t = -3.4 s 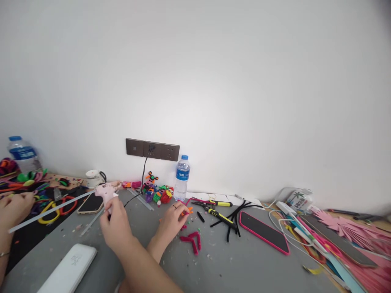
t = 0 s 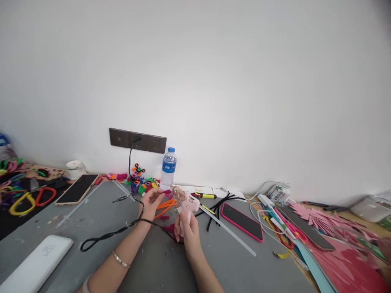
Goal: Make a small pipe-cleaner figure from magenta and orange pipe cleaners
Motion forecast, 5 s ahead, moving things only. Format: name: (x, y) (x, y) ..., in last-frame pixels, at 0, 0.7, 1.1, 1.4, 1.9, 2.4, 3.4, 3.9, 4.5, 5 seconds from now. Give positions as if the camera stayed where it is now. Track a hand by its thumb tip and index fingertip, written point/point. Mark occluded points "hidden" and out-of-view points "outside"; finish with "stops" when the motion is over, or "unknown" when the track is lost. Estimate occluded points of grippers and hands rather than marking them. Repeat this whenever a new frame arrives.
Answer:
pink hot glue gun: (188, 204) (197, 202) (197, 205) (198, 205) (200, 206) (197, 204) (195, 202) (196, 202) stops
short magenta pipe cleaner piece: (166, 192) (173, 198) (179, 207) (179, 208) (179, 212) (179, 212) (179, 210) (180, 212) (177, 211) (174, 202)
left hand: (165, 194)/(162, 193) (171, 199)/(168, 198) (177, 208)/(174, 207) (176, 210)/(175, 209) (179, 210)/(175, 213) (180, 212)/(178, 213) (177, 211)/(176, 211) (177, 211)/(177, 212) (175, 208)/(174, 211) (169, 201)/(169, 203)
right hand: (182, 211)/(180, 222) (182, 207)/(185, 206) (181, 208)/(183, 206) (182, 209)/(183, 206) (183, 209)/(186, 204) (181, 210)/(184, 205) (183, 209)/(186, 201) (182, 210)/(186, 202) (184, 209)/(187, 202) (188, 206)/(189, 200)

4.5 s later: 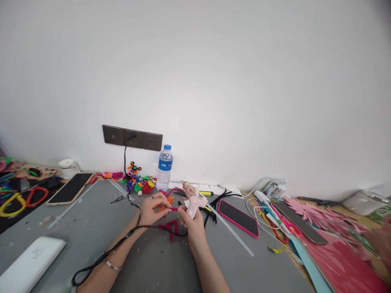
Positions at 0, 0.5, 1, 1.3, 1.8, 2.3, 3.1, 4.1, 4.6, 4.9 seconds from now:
pink hot glue gun: (194, 199) (195, 199) (186, 203) (184, 205) (182, 203) (182, 205) (185, 202) (122, 153) (87, 203) (92, 208)
short magenta pipe cleaner piece: (173, 209) (170, 201) (161, 191) (161, 193) (161, 193) (161, 192) (162, 191) (164, 194) stops
left hand: (171, 206)/(170, 209) (164, 199)/(165, 202) (155, 192)/(155, 194) stops
right hand: (180, 207)/(184, 200) (184, 204)/(186, 198) (179, 211)/(174, 216) (177, 210)/(172, 216) (177, 211)/(177, 223) (177, 211)/(174, 220) (180, 208)/(177, 217) (108, 170)/(117, 161) (90, 222)/(100, 191) (92, 233)/(98, 208)

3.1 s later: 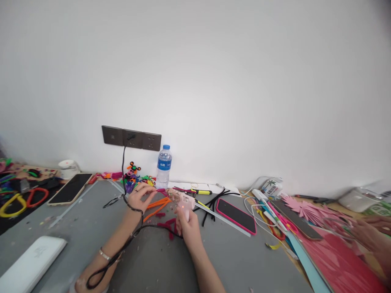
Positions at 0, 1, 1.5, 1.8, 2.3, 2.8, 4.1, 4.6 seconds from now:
pink hot glue gun: (184, 201) (120, 153) (85, 203) (91, 208) outside stops
short magenta pipe cleaner piece: (161, 190) (163, 193) (164, 195) (165, 194) (168, 199) (169, 200) stops
short magenta pipe cleaner piece: (170, 221) (170, 221) (170, 221) (170, 221) (170, 221) (169, 220) (172, 205) (172, 204)
right hand: (178, 206)/(176, 215) (108, 170)/(117, 161) (91, 221)/(100, 191) (93, 232)/(98, 207) (176, 216)/(173, 219) (175, 218)/(173, 219) (176, 204)/(174, 205) (176, 204)/(173, 205)

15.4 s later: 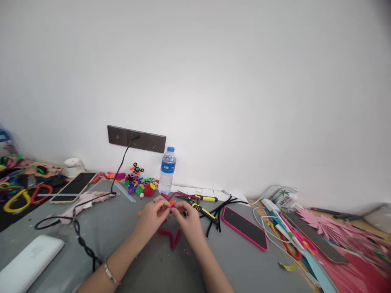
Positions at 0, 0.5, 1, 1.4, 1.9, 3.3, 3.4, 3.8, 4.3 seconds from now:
right hand: (173, 209)/(173, 210) (175, 208)/(174, 211) (179, 203)/(178, 209) (179, 204)/(178, 207) (179, 208)/(179, 204) (178, 209)/(179, 210) stops

